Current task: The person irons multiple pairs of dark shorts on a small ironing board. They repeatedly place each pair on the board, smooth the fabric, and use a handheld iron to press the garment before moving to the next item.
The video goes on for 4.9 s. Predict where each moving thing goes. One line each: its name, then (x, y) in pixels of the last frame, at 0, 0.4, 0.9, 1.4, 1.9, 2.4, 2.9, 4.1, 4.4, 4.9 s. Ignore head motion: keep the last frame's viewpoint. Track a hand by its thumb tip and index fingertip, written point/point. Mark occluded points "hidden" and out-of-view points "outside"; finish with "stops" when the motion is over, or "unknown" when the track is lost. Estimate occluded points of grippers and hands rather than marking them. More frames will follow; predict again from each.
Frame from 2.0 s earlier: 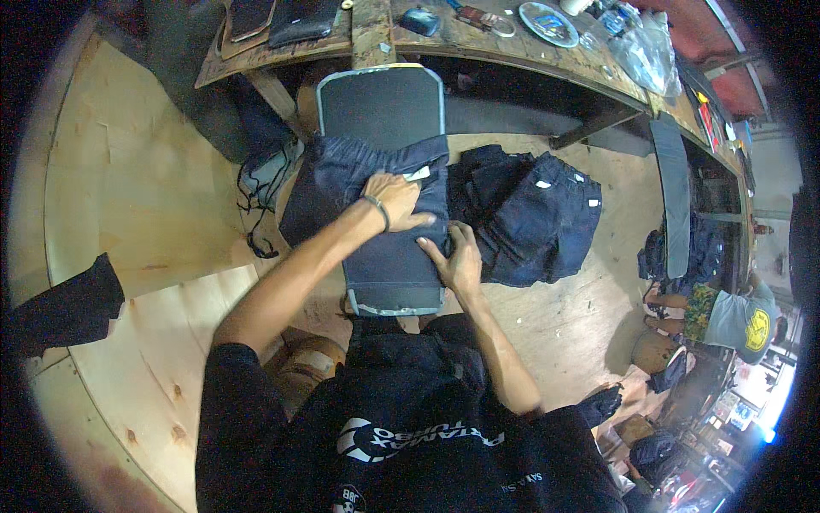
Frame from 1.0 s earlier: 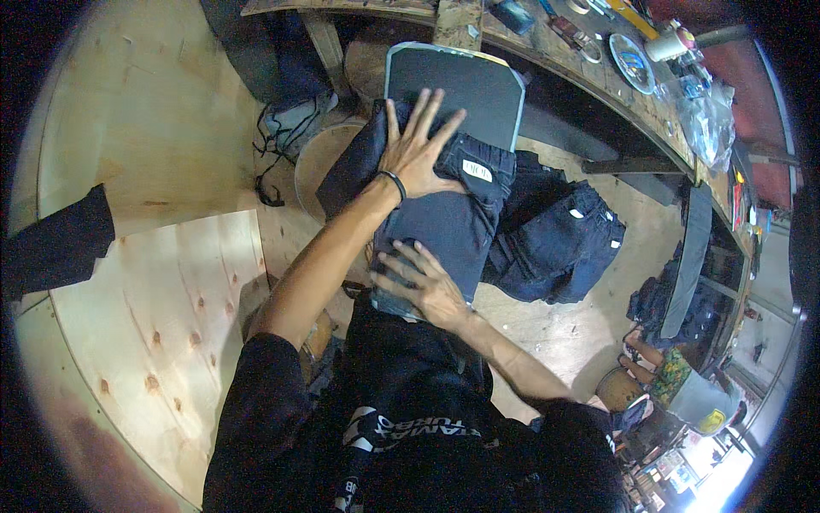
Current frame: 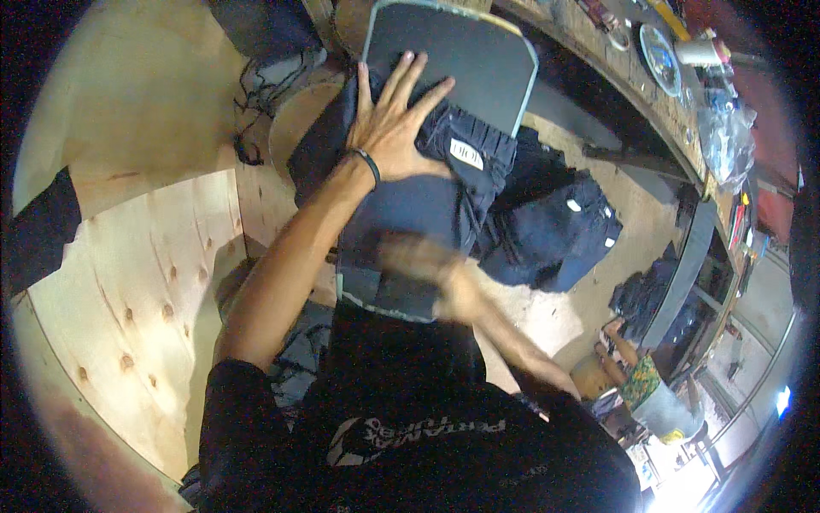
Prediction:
dark denim shorts with DIOR print: (410, 186) (402, 186) (403, 192) (430, 233) (429, 171) (448, 159) (436, 160) (443, 157) (439, 159) (418, 152)
black handheld pressing block: (407, 285) (374, 298) (480, 156) (342, 201) (523, 106) (447, 273) (416, 266) (406, 222) (408, 241) (479, 125)
left hand: (440, 172)/(454, 78) (451, 176)/(460, 82) (393, 169)/(336, 136) (336, 233)/(304, 192) (467, 140)/(421, 43) (475, 125)/(430, 29) (483, 120)/(465, 32) (488, 120)/(474, 37) (490, 117)/(472, 36) (339, 116)/(325, 102)
right hand: (403, 306)/(383, 263) (375, 311)/(357, 269) (479, 181)/(493, 138) (334, 203)/(342, 150) (507, 113)/(537, 92) (435, 284)/(418, 235) (412, 308)/(400, 258) (402, 234)/(380, 190) (401, 265)/(390, 220) (454, 150)/(508, 126)

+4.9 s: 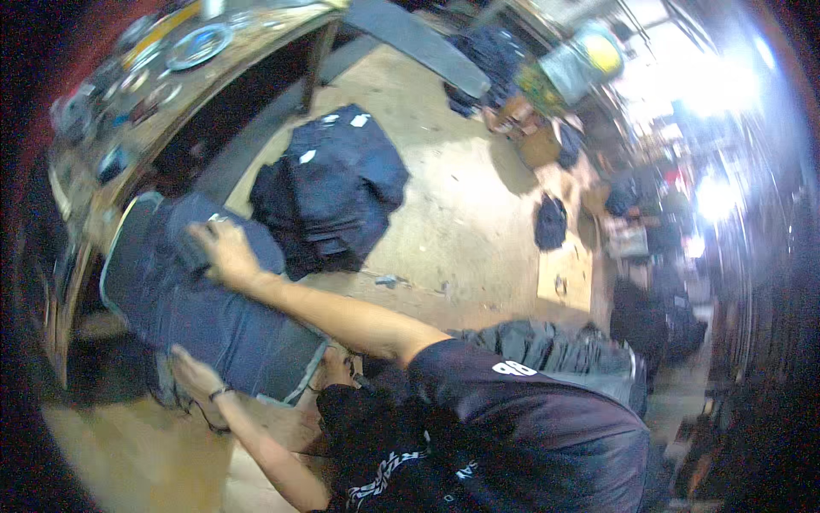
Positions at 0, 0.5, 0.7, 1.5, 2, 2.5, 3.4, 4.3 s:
dark denim shorts with DIOR print: (215, 298) (221, 304) (208, 305) (270, 355) (195, 325) stops
black handheld pressing block: (195, 249) (213, 284) (190, 259) (295, 320) (226, 285) (278, 388) (284, 358) (196, 257)
left hand: (180, 347)/(174, 351) (203, 375)/(191, 375) (174, 358)/(172, 359) (284, 370)/(244, 360) (212, 264)/(151, 225) (215, 256)/(164, 214) (210, 260)/(159, 220) (190, 307)/(158, 327)
right hand: (213, 271)/(196, 227) (227, 302)/(204, 257) (204, 275)/(184, 233) (321, 332)/(281, 296) (231, 312)/(200, 277) (282, 376)/(247, 379) (314, 371)/(275, 378) (215, 259)/(176, 244)

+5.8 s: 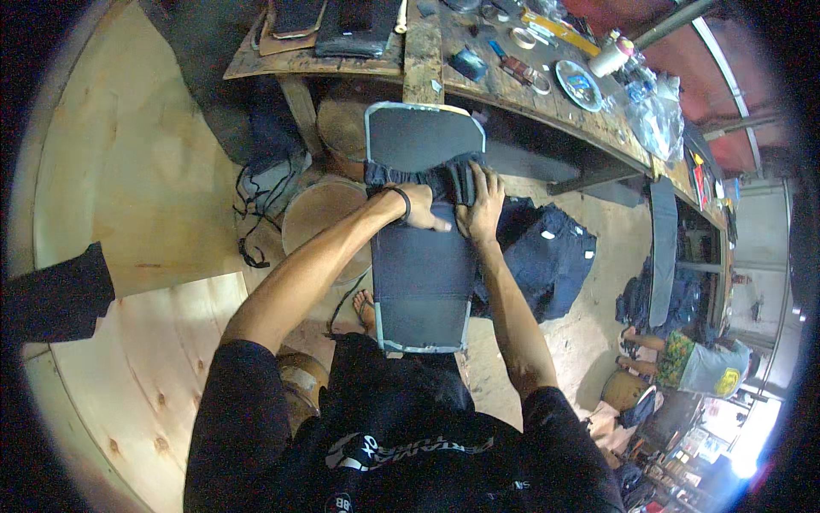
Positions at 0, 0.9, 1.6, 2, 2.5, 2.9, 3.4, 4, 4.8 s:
dark denim shorts with DIOR print: (425, 233) (427, 235) (440, 239) (434, 230) (434, 229) (444, 241) (410, 261) (549, 339) (545, 255)
black handheld pressing block: (464, 181) (516, 204) (420, 293) (433, 292) (433, 271) (411, 320) (483, 257) (610, 385) (467, 167)
left hand: (448, 231)/(411, 208) (440, 214)/(413, 180) (448, 206)/(408, 128) (440, 198)/(402, 124) (444, 196)/(409, 123) (453, 197)/(416, 128) (384, 278)/(363, 264) (560, 360)/(564, 322) (381, 97)/(360, 82)
right hand: (461, 200)/(472, 161) (477, 222)/(499, 188) (427, 325)/(396, 304) (437, 328)/(409, 307) (436, 319)/(410, 288) (411, 324)/(393, 287) (461, 261)/(461, 255) (609, 376)/(612, 370) (450, 192)/(471, 143)

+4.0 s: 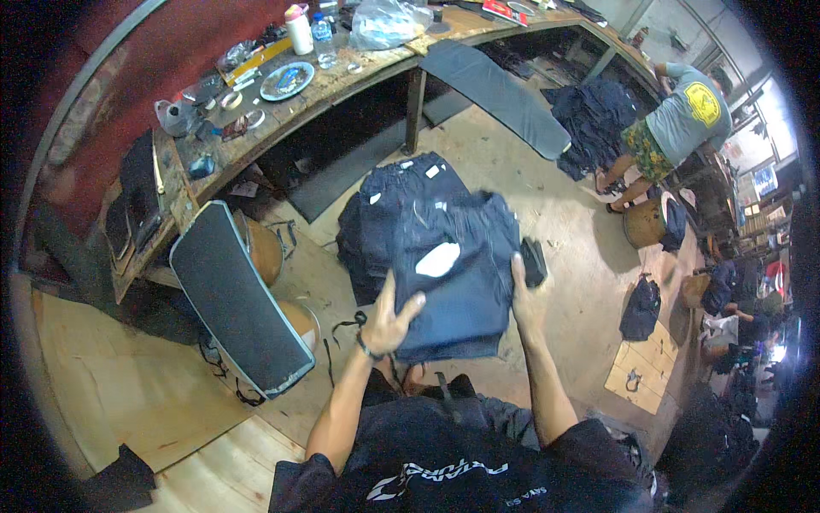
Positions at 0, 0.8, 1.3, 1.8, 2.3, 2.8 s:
dark denim shorts with DIOR print: (451, 276) (399, 212) stops
black handheld pressing block: (533, 262) (221, 239) (229, 262) stops
left hand: (419, 298)/(396, 261) (172, 245)/(161, 247) (160, 199)/(137, 211) (166, 201)/(139, 207) (172, 204)/(142, 205) (172, 206)/(137, 204)
right hand: (514, 257)/(525, 245) (227, 263)/(211, 224) (236, 286)/(218, 253) stops

